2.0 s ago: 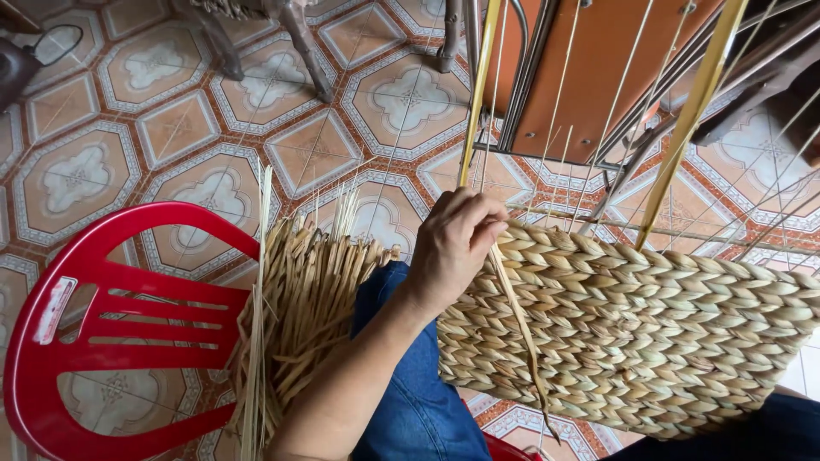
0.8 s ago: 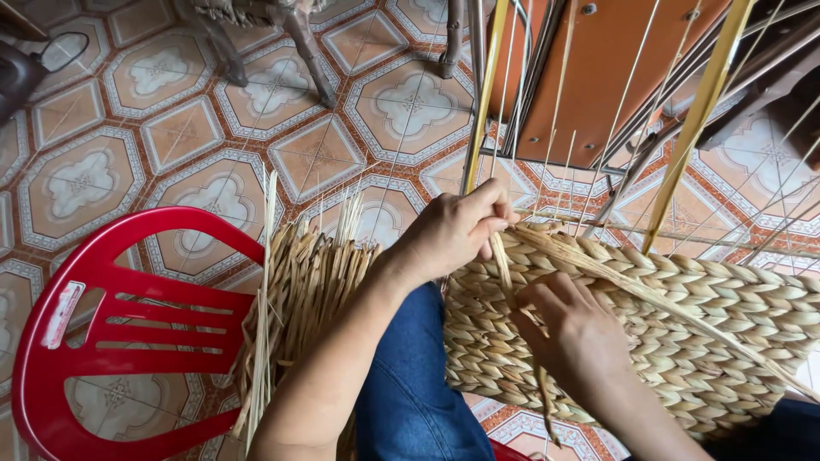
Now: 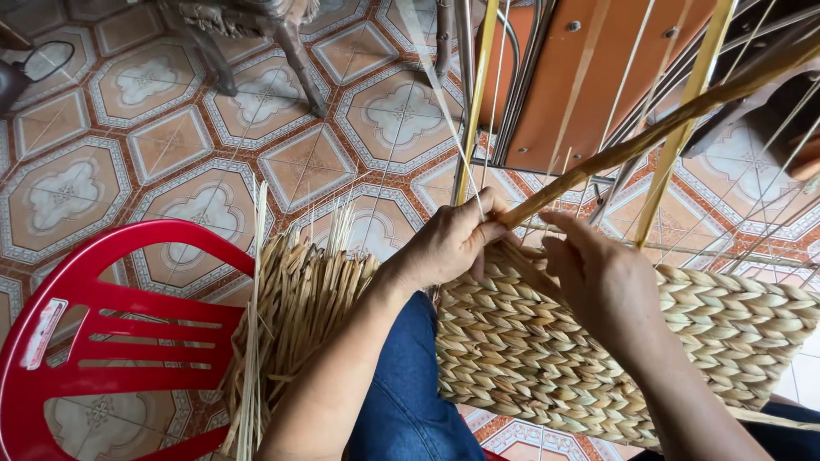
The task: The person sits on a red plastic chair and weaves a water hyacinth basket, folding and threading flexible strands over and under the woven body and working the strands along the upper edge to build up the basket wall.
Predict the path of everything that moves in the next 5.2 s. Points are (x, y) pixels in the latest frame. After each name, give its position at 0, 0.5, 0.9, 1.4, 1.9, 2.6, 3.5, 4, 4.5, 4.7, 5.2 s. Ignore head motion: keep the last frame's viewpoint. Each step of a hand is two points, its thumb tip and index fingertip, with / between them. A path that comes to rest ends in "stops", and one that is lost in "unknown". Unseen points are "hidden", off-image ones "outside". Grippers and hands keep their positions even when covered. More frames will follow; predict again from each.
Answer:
shorter tan water hyacinth strand: (653, 134) (581, 246) (575, 254) (626, 265) (606, 271) (580, 279) (607, 317) (611, 229) (623, 222) (656, 253) (641, 275)
long pale water hyacinth strand: (545, 282) (588, 328) (594, 333) (654, 372) (711, 340) (691, 207) (590, 264) (606, 263) (715, 343) (609, 310) (618, 305)
left hand: (506, 225)/(504, 219) (523, 236)/(525, 237) (492, 210)/(488, 203) (531, 237)/(515, 214) (532, 234)/(532, 230) (524, 238)/(522, 234) (537, 241)/(532, 215) (561, 244)/(542, 243) (554, 238)/(556, 239) (562, 241)/(567, 245) (530, 223)/(532, 216)
right hand: (541, 253)/(544, 225) (577, 267)/(584, 233) (596, 270)/(611, 255) (529, 280)/(552, 247) (546, 262)/(558, 255) (567, 233)/(560, 217) (601, 284)/(638, 285) (638, 268)/(643, 241) (596, 255)/(592, 250) (618, 259)/(630, 227) (632, 285)/(659, 273)

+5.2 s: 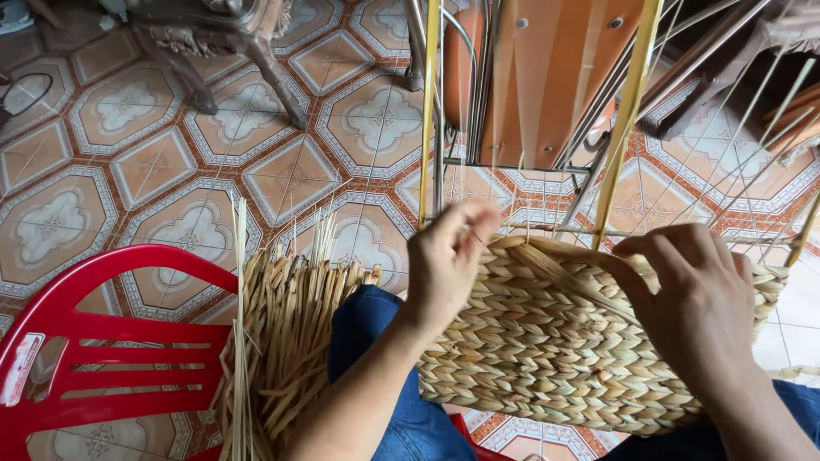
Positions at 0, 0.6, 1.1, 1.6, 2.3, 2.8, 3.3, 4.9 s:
shorter tan water hyacinth strand: (609, 262) (586, 263) (567, 264) (593, 334) (614, 337) (660, 199) (615, 239) (737, 264)
long pale water hyacinth strand: (589, 295) (597, 258) (680, 175) (705, 216) (627, 270) (774, 360) (597, 298) (677, 329)
left hand: (494, 221)/(496, 214) (552, 266)/(549, 232) (530, 232)/(530, 223) (553, 243)/(557, 234) (561, 245)/(549, 220) (568, 241)/(555, 235) (559, 232)/(566, 231) (581, 268)/(588, 262)
right hand: (601, 273)/(627, 260) (621, 275)/(620, 254) (563, 233)/(561, 217) (613, 265)/(618, 219) (646, 299)/(658, 281) (623, 273)/(615, 261) (605, 265)/(600, 243) outside/(810, 240)

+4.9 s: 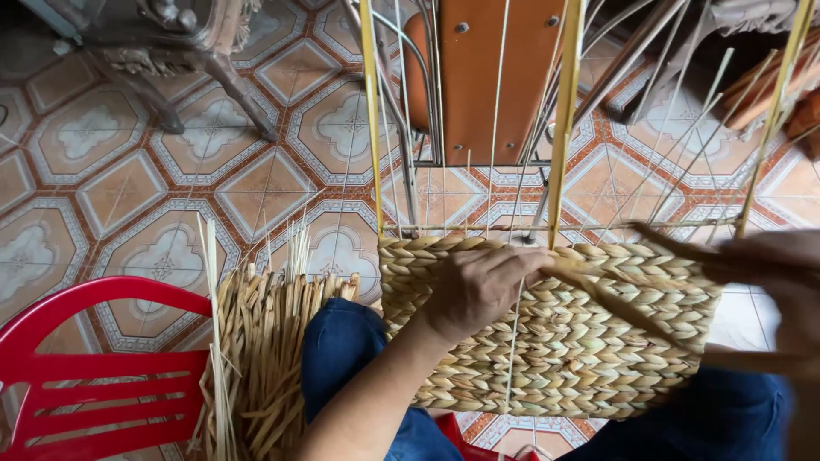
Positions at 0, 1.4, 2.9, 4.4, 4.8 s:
shorter tan water hyacinth strand: (679, 250) (618, 279) (650, 277) (619, 302) (627, 290)
long pale water hyacinth strand: (634, 316) (548, 259) (607, 246) (603, 254) (583, 241)
left hand: (541, 263)/(547, 256) (551, 288)/(530, 268) (590, 253)/(594, 232) (581, 255)/(572, 250) (578, 253)/(556, 238)
right hand: (757, 252)/(742, 222) (598, 202)/(585, 196) (604, 238)/(596, 246) (641, 275)/(626, 263) (641, 273)/(627, 263)

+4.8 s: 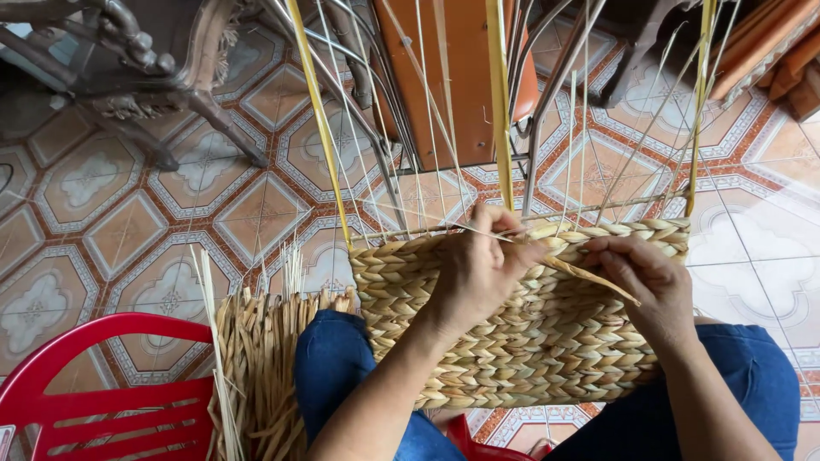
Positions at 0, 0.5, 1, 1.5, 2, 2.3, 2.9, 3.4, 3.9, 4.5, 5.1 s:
shorter tan water hyacinth strand: (589, 277) (577, 268) (577, 268) (549, 310) (567, 280) (583, 282) (555, 224) (566, 240) hidden hidden (582, 284)
long pale water hyacinth strand: (538, 233) (478, 237) (343, 224) (328, 269) (643, 264) (669, 298) (653, 304) (599, 356) (587, 348) (599, 263) (679, 159)
left hand: (535, 246)/(513, 233) (503, 250)/(486, 212) (302, 210)/(327, 195) (396, 257)/(463, 178) (493, 250)/(494, 234) (496, 264)/(509, 239) (513, 238)/(513, 227) (524, 229)/(531, 224) (523, 215)/(525, 216) (533, 230)/(531, 209) (552, 236)/(549, 229)
right hand: (607, 257)/(593, 248) (600, 258)/(589, 251) (609, 256)/(594, 248) (523, 263)/(525, 219) (644, 262)/(623, 253) (655, 292)/(634, 284) (565, 239)/(557, 213) (574, 249)/(582, 211) (557, 314)/(552, 284) (570, 225)/(561, 197) (685, 234)/(698, 182)

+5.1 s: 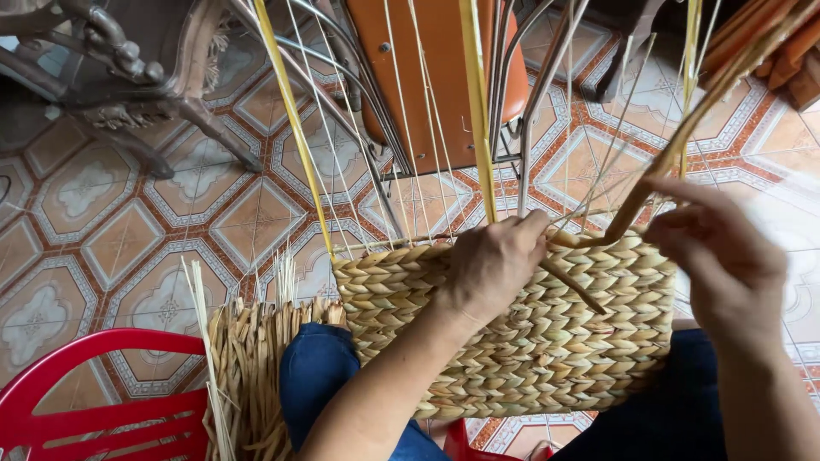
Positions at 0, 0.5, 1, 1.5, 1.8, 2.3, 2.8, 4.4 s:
shorter tan water hyacinth strand: (573, 287) (572, 275) (572, 269) (558, 212) (594, 225) (589, 230) hidden hidden
long pale water hyacinth strand: (666, 160) (631, 253) (662, 251) (637, 274) (602, 279) (583, 254) (600, 255) hidden
left hand: (542, 238)/(539, 231) (545, 220)/(550, 230) (551, 233)/(548, 215) (554, 223)/(546, 221) (558, 223)/(564, 219) (464, 243)/(460, 226) (334, 268)/(358, 270) (242, 344)/(245, 329)
right hand: (671, 239)/(683, 186) (634, 263)/(652, 252) (602, 295)/(601, 267) (567, 242)/(572, 230) (594, 236)/(604, 212) (598, 239)/(620, 240) (627, 247)/(638, 250) unknown

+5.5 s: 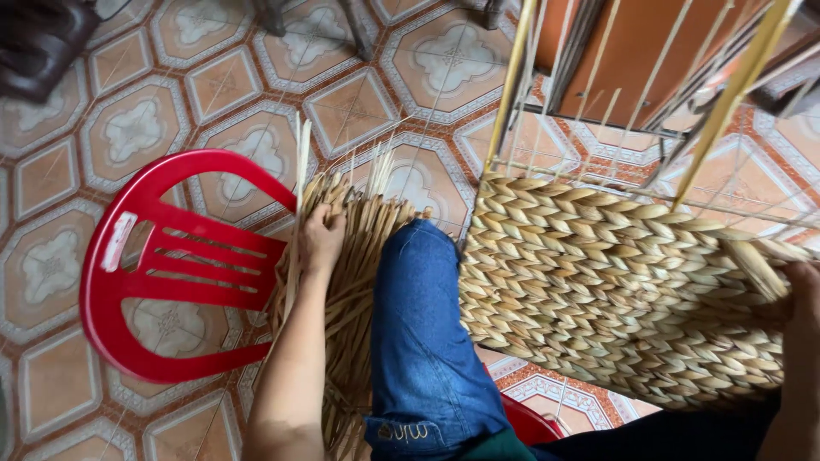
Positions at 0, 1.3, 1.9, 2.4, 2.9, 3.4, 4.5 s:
woven water hyacinth basket panel on yellow frame: (634, 292) (661, 293) (663, 290) (653, 296) (657, 296) (635, 295) (650, 292)
long pale water hyacinth strand: (758, 271) outside outside outside outside outside outside
added water hyacinth strand: hidden hidden (789, 282) (796, 280) (791, 254) (794, 312) (793, 255)
left hand: (339, 214)/(334, 214) (771, 243)/(793, 217) (750, 258)/(765, 253) (781, 242)/(790, 232) (773, 228)/(794, 198) (769, 224)/(771, 227) (819, 209)/(818, 185)

